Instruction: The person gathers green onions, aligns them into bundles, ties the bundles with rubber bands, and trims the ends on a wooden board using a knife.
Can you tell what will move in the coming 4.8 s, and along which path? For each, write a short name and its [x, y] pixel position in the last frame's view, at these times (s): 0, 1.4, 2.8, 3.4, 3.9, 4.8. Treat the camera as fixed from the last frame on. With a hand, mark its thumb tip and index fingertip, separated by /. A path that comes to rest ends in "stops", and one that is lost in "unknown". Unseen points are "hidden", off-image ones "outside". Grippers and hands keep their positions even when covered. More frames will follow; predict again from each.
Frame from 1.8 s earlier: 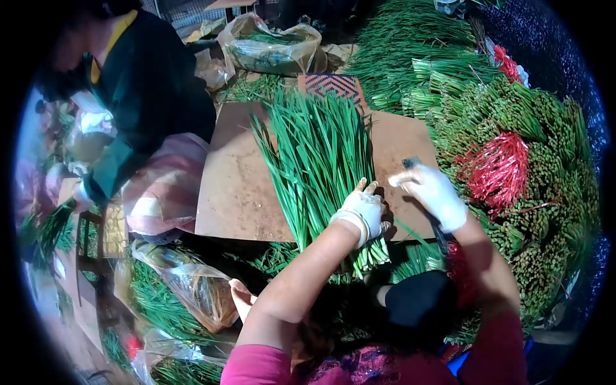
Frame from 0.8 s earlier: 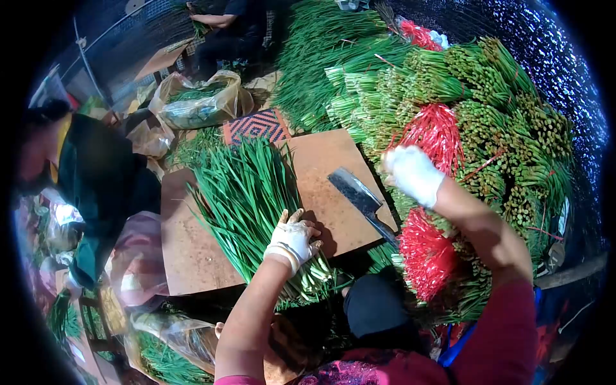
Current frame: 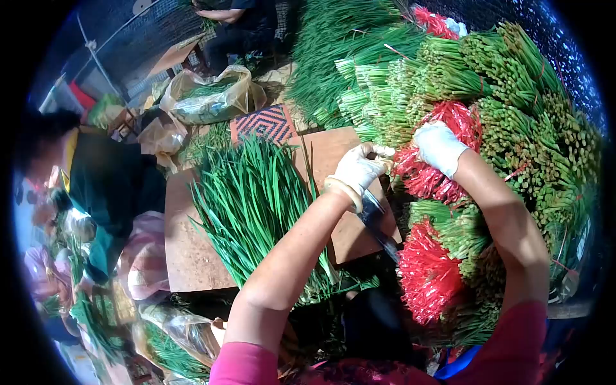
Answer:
bunch of green onions: [258, 212] [258, 221] [261, 228] stops
red tie strip: [399, 154] [369, 272] [318, 302] [339, 249] [322, 241] hidden
left hand: [388, 164]/[388, 156] [319, 282]/[317, 270] [303, 299]/[300, 298] [278, 290]/[283, 288] [228, 277]/[227, 276] [226, 282]/[228, 277]
right hand: [422, 156]/[422, 148] [312, 225]/[314, 220] [324, 312]/[311, 292] [338, 248]/[353, 252] [332, 237]/[341, 238] [249, 295]/[250, 290]

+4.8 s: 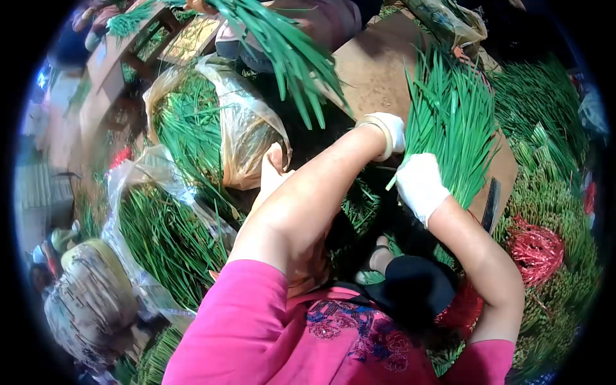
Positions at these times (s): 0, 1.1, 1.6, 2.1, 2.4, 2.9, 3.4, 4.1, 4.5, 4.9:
red tie strip: hidden hidden hidden [477, 215] [483, 207] [478, 179] [429, 148] [426, 146] [420, 146] [419, 148]
left hand: [399, 145]/[394, 140] [396, 143]/[393, 141] [401, 146]/[395, 143] [405, 144]/[398, 143] [418, 148]/[418, 149] [431, 150]/[432, 147] [423, 150]/[419, 145] [422, 151]/[420, 146] [417, 141]/[417, 140] [417, 144]/[418, 141]
right hand: [406, 179]/[409, 176] [327, 223]/[329, 210] [480, 229]/[477, 224] [482, 221]/[483, 221] [484, 205]/[485, 203] [474, 176]/[476, 177] [433, 151]/[439, 150] [432, 145]/[437, 141] [430, 147]/[431, 145] [425, 148]/[428, 146]

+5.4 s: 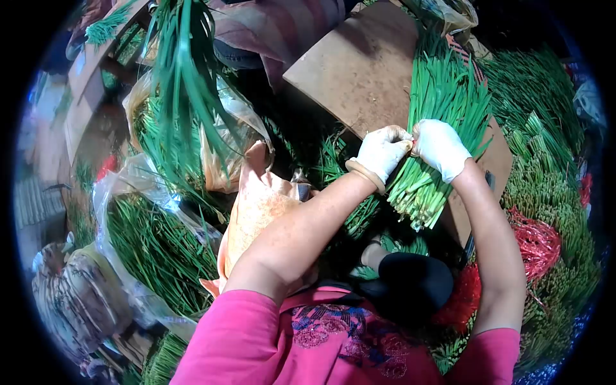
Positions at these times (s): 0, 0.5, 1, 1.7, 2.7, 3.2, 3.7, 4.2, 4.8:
bunch of green onions: [443, 120] [441, 135] [451, 130] [450, 127] [463, 130] [457, 154] [461, 165] [555, 152] [514, 120]
red tie strip: [412, 146] [437, 161] [436, 161] [437, 160] [453, 142] [445, 193] [444, 194] [536, 202] hidden
left hand: [407, 144]/[408, 141] [410, 145]/[411, 138] [426, 127]/[428, 125] [430, 127]/[430, 124] [462, 136]/[453, 126] [468, 183]/[454, 124] [485, 175]/[462, 150] [582, 216]/[589, 135] [500, 178]/[505, 148]
right hand: [416, 145]/[420, 142] [477, 180]/[467, 182] [480, 190]/[473, 190] [537, 158]/[533, 156] [452, 146]/[447, 138] [454, 215]/[453, 214] [464, 201]/[466, 204] [557, 199]/[559, 190] [492, 174]/[497, 163]

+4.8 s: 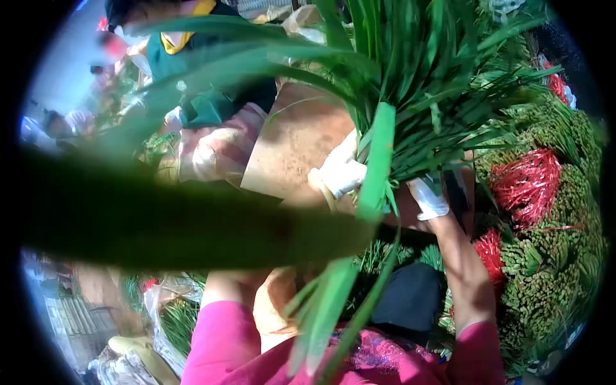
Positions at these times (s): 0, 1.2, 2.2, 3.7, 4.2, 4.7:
bunch of green onions: [404, 106] [388, 159] [388, 159] [359, 141] [373, 144] [376, 146]
red tie strip: hidden [380, 188] [380, 188] [342, 172] [328, 173] [343, 193]
left hand: [387, 170]/[384, 143] [350, 213]/[343, 216] [335, 235]/[338, 232] [352, 208]/[325, 152] [336, 198]/[319, 139] [336, 200]/[321, 148]
right hand: [408, 166]/[407, 154] [411, 204]/[416, 206] [411, 201]/[415, 203] [354, 166]/[353, 168] [334, 163]/[334, 166] [356, 199]/[360, 198]

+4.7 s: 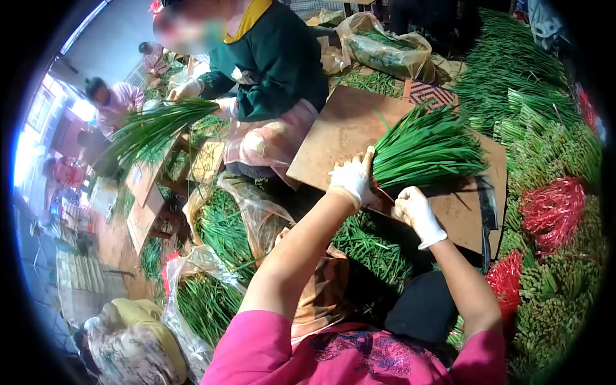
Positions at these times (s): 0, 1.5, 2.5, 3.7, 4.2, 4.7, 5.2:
bunch of green onions: [419, 154] [427, 167] [401, 144] [376, 164] [372, 165] [370, 167] [384, 167]
dark cleaver: [487, 210] [487, 210] [487, 210] [485, 194] [473, 201] [463, 191] [478, 191]
red tie strip: [384, 193] [381, 189] [424, 192] [441, 153] [439, 151] [437, 152] [434, 187]
left hand: [377, 198]/[369, 148] [381, 182]/[386, 153] [410, 188]/[412, 186] [446, 206]/[460, 169] [448, 200]/[453, 181] [450, 195]/[452, 180] [422, 212]/[451, 164]
right hand: [396, 200]/[399, 200] [382, 196]/[382, 203] [434, 162]/[440, 172] [481, 229]/[482, 226] [467, 233]/[466, 236] [455, 217]/[454, 219] [483, 214]/[493, 204]

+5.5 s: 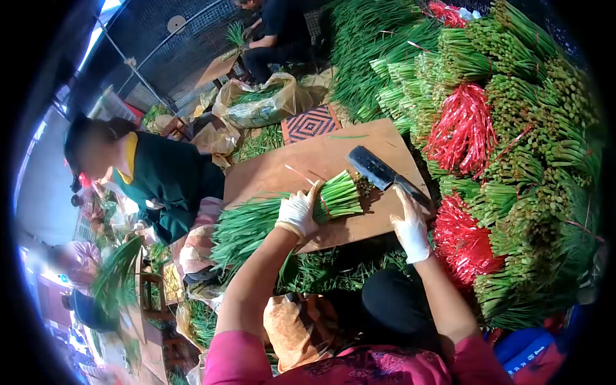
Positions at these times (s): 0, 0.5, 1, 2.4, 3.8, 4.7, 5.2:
bunch of green onions: [279, 217] [219, 234] [229, 342] outside [297, 340] [271, 331] hidden
red tie strip: [323, 204] [186, 203] [187, 314] outside [303, 351] outside hidden
left hand: [316, 226]/[315, 181] [201, 257]/[175, 199] [218, 362]/[182, 284] outside/[242, 345] [332, 344]/[275, 302] [306, 367]/[238, 303] [357, 324]/[353, 300]
right hand: [394, 217]/[400, 189] [296, 278]/[298, 226] [402, 314]/[382, 313] outside [316, 351]/[303, 336] [272, 362]/[273, 310] unknown

